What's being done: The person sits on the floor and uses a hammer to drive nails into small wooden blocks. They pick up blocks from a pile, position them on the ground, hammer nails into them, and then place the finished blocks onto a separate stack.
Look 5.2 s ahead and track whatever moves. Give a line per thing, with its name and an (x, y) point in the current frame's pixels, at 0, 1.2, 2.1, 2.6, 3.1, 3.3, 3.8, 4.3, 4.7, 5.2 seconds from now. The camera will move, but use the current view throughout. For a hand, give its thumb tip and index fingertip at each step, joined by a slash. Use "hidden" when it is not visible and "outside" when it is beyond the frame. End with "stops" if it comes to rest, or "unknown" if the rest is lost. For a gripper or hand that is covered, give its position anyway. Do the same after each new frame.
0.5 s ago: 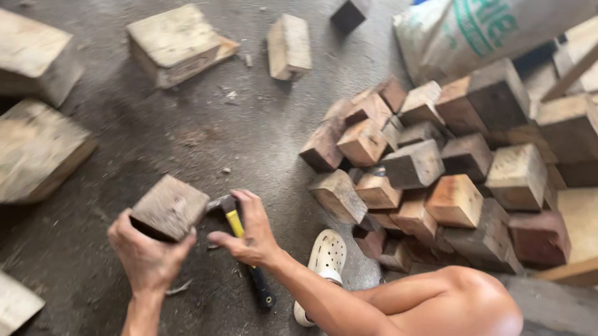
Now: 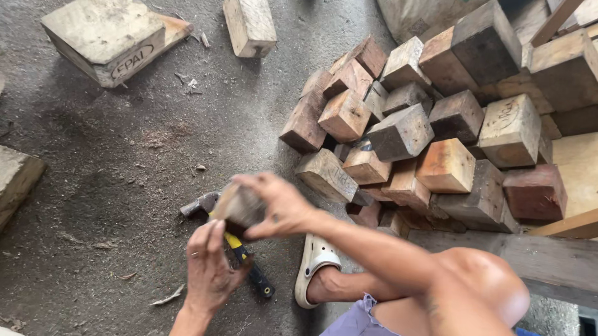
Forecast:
dark brown wooden block: (239, 207) (324, 144) (341, 153) (350, 157) stops
claw hammer with yellow and black handle: (237, 248) (237, 248) (234, 225) (240, 239) stops
pale EPAL wooden block with nails: outside outside outside (44, 292) (94, 263) (116, 267) (100, 253) (68, 238) (75, 215) (80, 225)
left hand: (251, 256)/(217, 225) (204, 245)/(199, 236) (26, 318)/outside (16, 300)/(11, 264) (85, 285)/(93, 219) (131, 313)/(66, 258) (105, 293)/(83, 260) (47, 286)/(85, 239) (124, 242)/(19, 224) (111, 247)/(37, 237)
right hand: (251, 234)/(239, 173) (293, 167)/(297, 146) (235, 237)/(238, 207) (238, 246)/(242, 219) (241, 246)/(243, 220) (237, 247)/(240, 221) (239, 245)/(241, 225) (238, 245)/(242, 226) (238, 247)/(241, 227) (224, 241)/(229, 213)

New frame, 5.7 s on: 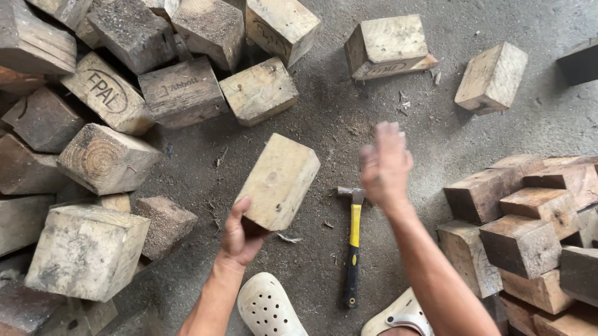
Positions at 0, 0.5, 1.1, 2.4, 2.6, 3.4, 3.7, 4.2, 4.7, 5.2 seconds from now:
claw hammer with yellow and black handle: (354, 243) (354, 243) (354, 243) (343, 182) (373, 179) (351, 177) (500, 194) (449, 150) (402, 160) (378, 163)
pale EPAL wooden block with nails: (278, 184) (292, 165) (293, 174) (293, 142) (295, 142) (295, 140) (295, 138) (295, 138) (295, 143) (299, 143)
left hand: (250, 200)/(270, 183) (255, 192)/(291, 183) (254, 204)/(288, 179) (300, 176)/(260, 142) (300, 177)/(259, 142) (302, 175)/(261, 140) (301, 175)/(259, 141) (301, 173)/(260, 139) (300, 176)/(259, 142) (299, 177)/(258, 144)
right hand: (356, 152)/(366, 122) (319, 208)/(307, 156) (361, 167)/(370, 152) (340, 190)/(344, 190) (357, 195)/(355, 193) (343, 182)/(345, 182) (423, 181)/(418, 177) (394, 169)/(392, 171) (376, 182)/(379, 183) (360, 186)/(364, 185)

